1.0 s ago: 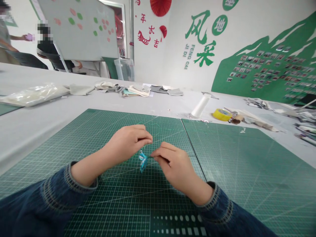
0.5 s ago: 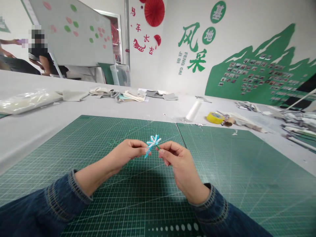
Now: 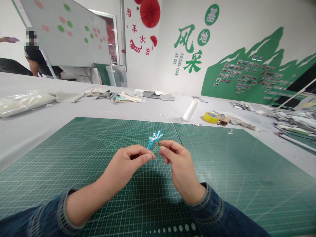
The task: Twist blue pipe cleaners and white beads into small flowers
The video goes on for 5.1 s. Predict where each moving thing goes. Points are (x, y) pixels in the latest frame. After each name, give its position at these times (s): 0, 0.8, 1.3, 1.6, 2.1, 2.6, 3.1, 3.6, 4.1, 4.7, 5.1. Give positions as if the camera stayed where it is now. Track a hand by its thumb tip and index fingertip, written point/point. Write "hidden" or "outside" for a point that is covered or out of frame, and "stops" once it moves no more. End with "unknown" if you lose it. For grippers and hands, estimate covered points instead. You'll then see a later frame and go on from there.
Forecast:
blue and white flower with green stem: (156, 140) (148, 144) (152, 143) (157, 138) (154, 141) (146, 151) (138, 162) (156, 139) (155, 139) (147, 145) (133, 168)
thin green thread: hidden hidden (111, 148) (110, 145) (110, 145) (111, 161) (111, 176) (112, 161) (112, 146) (111, 146) hidden
left hand: (151, 155)/(154, 159) (147, 158)/(150, 156) (149, 167)/(151, 165) (146, 162)/(149, 163) (148, 163)/(150, 163) (145, 159)/(148, 159) (140, 146)/(140, 150) (149, 156)/(151, 161) (154, 158)/(156, 164) (150, 162)/(153, 161) (141, 147)/(143, 152)
right hand: (160, 147)/(159, 144) (159, 150)/(153, 151) (157, 149)/(157, 147) (161, 147)/(160, 145) (158, 149)/(158, 146) (156, 154)/(147, 156) (149, 159)/(146, 163) (161, 147)/(161, 145) (159, 148)/(159, 145) (160, 151)/(152, 151) (147, 160)/(140, 165)

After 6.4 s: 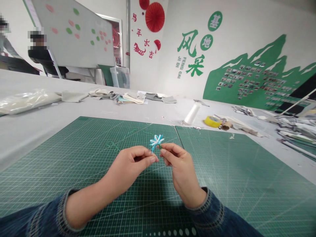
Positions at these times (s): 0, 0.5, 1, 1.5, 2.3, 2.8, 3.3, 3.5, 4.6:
blue and white flower with green stem: (157, 142) (155, 144) (146, 161) (151, 148) (158, 142) (157, 143) (146, 158) (142, 165) (158, 141)
thin green thread: hidden (115, 146) (117, 160) (119, 175) (116, 147) (114, 146) hidden hidden (115, 147)
left hand: (156, 158)/(154, 166) (155, 160)/(158, 164) (146, 152)/(149, 152) (146, 150)/(146, 154) (154, 160)/(151, 169) (155, 163)/(158, 165) (150, 160)/(151, 163) (144, 149)/(146, 152) (156, 159)/(157, 165)
right hand: (161, 150)/(160, 148) (166, 149)/(161, 149) (157, 157)/(150, 158) (158, 154)/(156, 154) (162, 150)/(160, 147) (161, 150)/(159, 148) (159, 155)/(152, 157) (154, 159)/(147, 163) (163, 149)/(161, 147)

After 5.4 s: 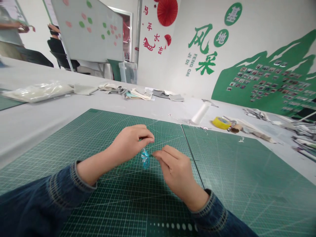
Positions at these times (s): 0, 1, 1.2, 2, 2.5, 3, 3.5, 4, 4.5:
blue and white flower with green stem: (146, 157) (166, 137) (163, 140) (147, 156) (165, 138) (166, 138) (160, 141) (149, 158) (153, 149)
left hand: (152, 139)/(153, 143) (162, 156)/(165, 161) (162, 158)/(165, 159) (150, 142)/(151, 146) (163, 157)/(162, 163) (160, 156)/(159, 157) (158, 153)/(159, 151) (155, 140)/(154, 143) (156, 151)/(155, 156)
right hand: (160, 155)/(152, 157) (175, 145)/(171, 143) (174, 145)/(167, 144) (160, 154)/(154, 157) (172, 145)/(169, 143) (172, 145)/(169, 144) (170, 148)/(164, 148) (161, 154)/(154, 156) (164, 150)/(160, 153)

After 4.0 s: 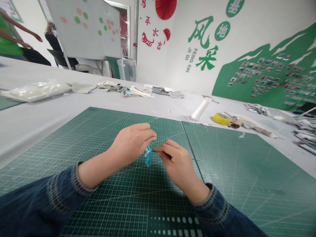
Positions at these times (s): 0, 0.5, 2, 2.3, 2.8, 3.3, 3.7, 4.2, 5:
blue and white flower with green stem: (149, 155) (153, 145) (191, 123) (191, 124) (169, 129) (168, 130) (171, 129) stops
thin green thread: hidden hidden (103, 142) (105, 145) (101, 149) (95, 146) (107, 144) (106, 142) (103, 144)
left hand: (155, 136)/(154, 140) (156, 147)/(155, 152) (101, 121)/(108, 128) (101, 124)/(100, 126) (170, 145)/(160, 138) (152, 136)/(159, 132) (156, 127)/(160, 132) (135, 109)/(139, 130) (132, 102)/(151, 108)
right hand: (161, 150)/(155, 153) (164, 147)/(160, 149) (191, 133)/(190, 129) (190, 133)/(190, 129) (172, 138)/(169, 134) (171, 141)/(170, 138) (174, 139)/(172, 136) stops

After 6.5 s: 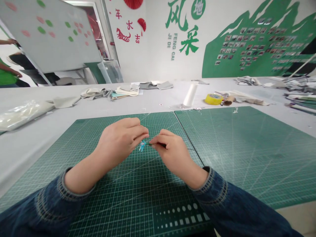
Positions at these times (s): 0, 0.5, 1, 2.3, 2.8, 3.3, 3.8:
blue and white flower with green stem: (143, 145) (140, 144) (154, 126) (140, 142) (155, 125) (148, 131) (138, 149)
left hand: (149, 137)/(150, 137) (146, 136)/(145, 139) (151, 134)/(149, 138) (145, 135)/(146, 137) (151, 139)/(152, 139) (152, 144)/(156, 140) (144, 136)/(145, 140)
right hand: (154, 143)/(147, 147) (150, 146)/(147, 147) (160, 135)/(160, 135) (151, 144)/(149, 146) (159, 135)/(160, 136) (159, 137)/(156, 141) (151, 146)/(148, 151)

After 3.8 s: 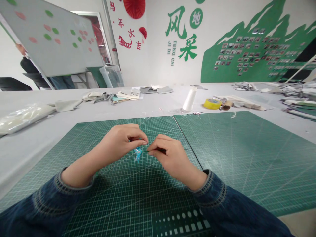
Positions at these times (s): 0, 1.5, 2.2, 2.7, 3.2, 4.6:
blue and white flower with green stem: (138, 153) (145, 133) (145, 132) (146, 131) (151, 132) (134, 159)
thin green thread: hidden hidden hidden (109, 159) (103, 163) (96, 166)
left hand: (144, 140)/(146, 144) (150, 140)/(148, 143) (150, 137)/(144, 144) (152, 138)/(149, 142) (150, 144)/(152, 146) (138, 144)/(139, 144)
right hand: (151, 150)/(148, 155) (153, 143)/(149, 149) (152, 143)/(152, 148) (155, 140)/(156, 144) (157, 139)/(155, 140) (145, 156)/(141, 160)

